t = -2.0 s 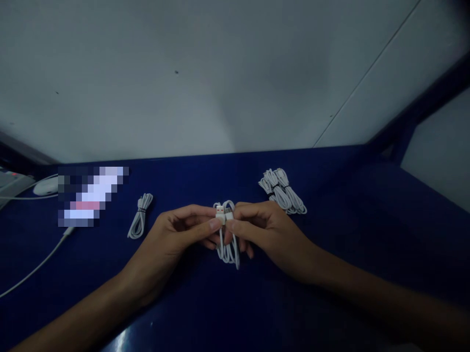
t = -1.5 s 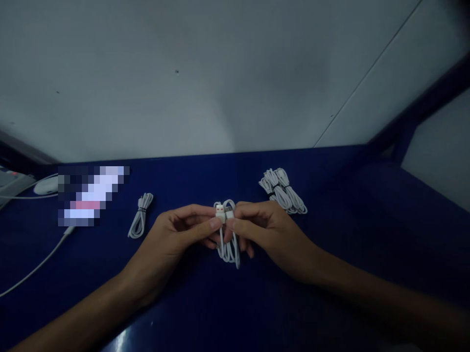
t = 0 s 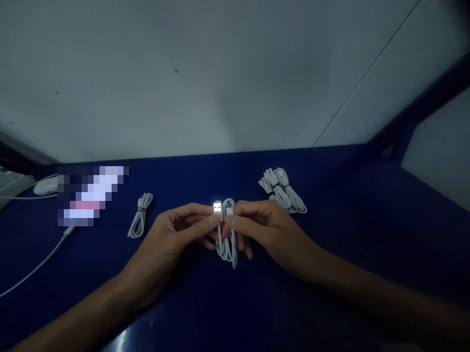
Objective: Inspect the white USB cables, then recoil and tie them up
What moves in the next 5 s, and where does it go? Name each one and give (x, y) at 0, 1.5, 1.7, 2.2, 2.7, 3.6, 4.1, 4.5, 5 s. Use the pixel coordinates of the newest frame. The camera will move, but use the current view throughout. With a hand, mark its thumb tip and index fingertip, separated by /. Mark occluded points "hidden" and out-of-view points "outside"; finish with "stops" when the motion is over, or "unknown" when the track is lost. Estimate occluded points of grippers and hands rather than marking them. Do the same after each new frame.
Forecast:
left hand: (220, 217)/(226, 215) (217, 218)/(223, 220) (224, 223)/(223, 226) (225, 226)/(224, 228) (223, 223)/(224, 222) (222, 220)/(222, 213) (222, 220)/(222, 212) (225, 223)/(224, 215) (225, 223)/(224, 215)
right hand: (221, 217)/(221, 239) (227, 218)/(233, 234) (224, 222)/(232, 236) (216, 244)/(229, 244) (218, 230)/(220, 239) (219, 227)/(231, 233) (220, 222)/(230, 230) (221, 223)/(230, 234) (220, 228)/(230, 235)

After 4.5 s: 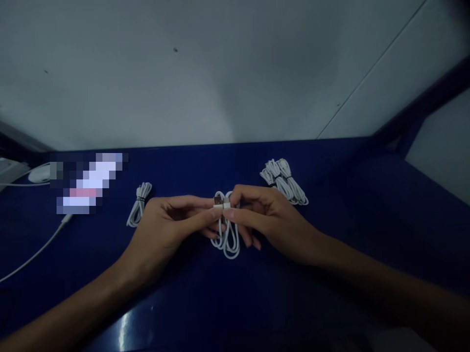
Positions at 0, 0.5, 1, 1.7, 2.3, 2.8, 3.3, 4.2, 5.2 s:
left hand: (225, 212)/(224, 205) (226, 212)/(225, 204) (225, 214)/(226, 204) (227, 217)/(225, 208) (228, 219)/(225, 212) stops
right hand: (221, 211)/(230, 223) (220, 216)/(230, 224) (221, 217)/(232, 223) (223, 219)/(234, 225) (223, 219)/(234, 227) (222, 220)/(234, 226) (223, 220)/(233, 227) (223, 222)/(234, 226) (224, 223)/(236, 231)

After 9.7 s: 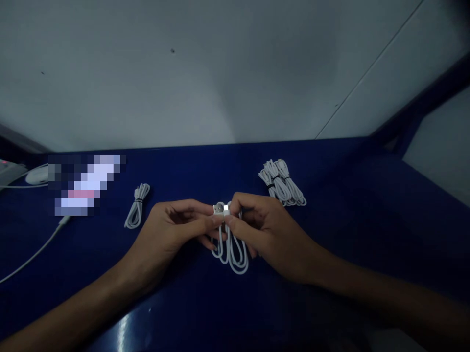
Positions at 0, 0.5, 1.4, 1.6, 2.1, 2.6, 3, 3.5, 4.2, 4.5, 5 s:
coiled white USB cable: (230, 238) (229, 234) (231, 236) (231, 236) (231, 236) (229, 232) (230, 225) (227, 219) (222, 217) (222, 224) (228, 228)
left hand: (224, 223)/(226, 215) (223, 221)/(219, 218) (227, 217)/(221, 201) (226, 217)/(221, 201) (223, 222)/(218, 201) (224, 227)/(221, 206) (225, 217)/(224, 203) (217, 205)/(226, 192) (212, 202)/(215, 196) (213, 208)/(216, 198) (214, 213)/(214, 205)
right hand: (222, 223)/(233, 233) (222, 222)/(234, 230) (223, 226)/(240, 231) (223, 225)/(239, 231) (222, 224)/(237, 230) (216, 221)/(231, 224) (220, 217)/(235, 221) (224, 206)/(241, 224) (224, 206)/(230, 214) (221, 209)/(224, 220) (217, 212)/(225, 226)

